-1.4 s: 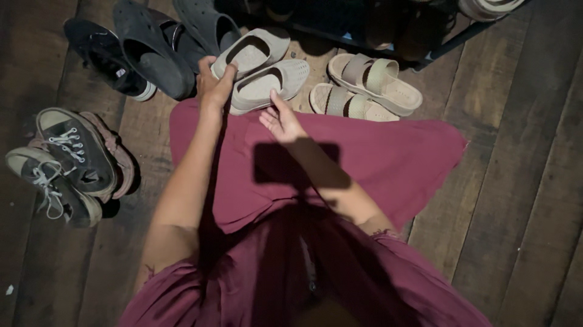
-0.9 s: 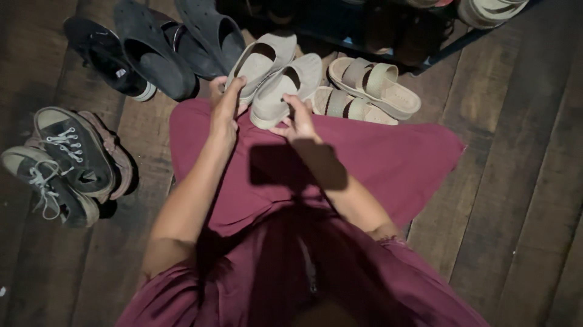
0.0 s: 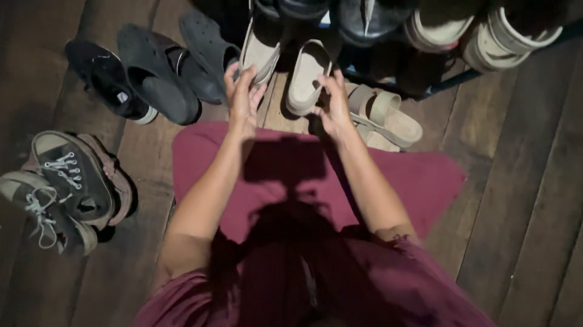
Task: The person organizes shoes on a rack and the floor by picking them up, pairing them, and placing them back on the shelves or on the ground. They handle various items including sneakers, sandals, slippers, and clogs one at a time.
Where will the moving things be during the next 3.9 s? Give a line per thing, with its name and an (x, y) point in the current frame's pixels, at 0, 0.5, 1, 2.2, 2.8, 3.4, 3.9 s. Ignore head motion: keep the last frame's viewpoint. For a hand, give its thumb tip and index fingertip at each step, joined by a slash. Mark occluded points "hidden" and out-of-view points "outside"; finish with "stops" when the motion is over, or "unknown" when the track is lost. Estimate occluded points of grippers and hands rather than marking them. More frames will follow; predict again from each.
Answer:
beige clog: (308, 76) (296, 48) (291, 46) hidden hidden hidden hidden
dark gray clog: (158, 74) (158, 74) (158, 74) (158, 74) (158, 73) (177, 69) (277, 82)
dark gray clog: (210, 51) (210, 51) (210, 51) (210, 51) (216, 60) (236, 74) (361, 95)
left hand: (251, 70)/(239, 63) (252, 25)/(233, 25) (257, 16)/(240, 11) (165, 101)/(147, 98) (177, 97)/(174, 98) (188, 105)/(181, 102) (282, 127)/(272, 118)
right hand: (322, 78)/(329, 71) (321, 29)/(315, 26) (320, 30)/(323, 24) (252, 76)/(256, 72) (245, 91)/(246, 98) (269, 114)/(265, 113) (371, 140)/(372, 124)

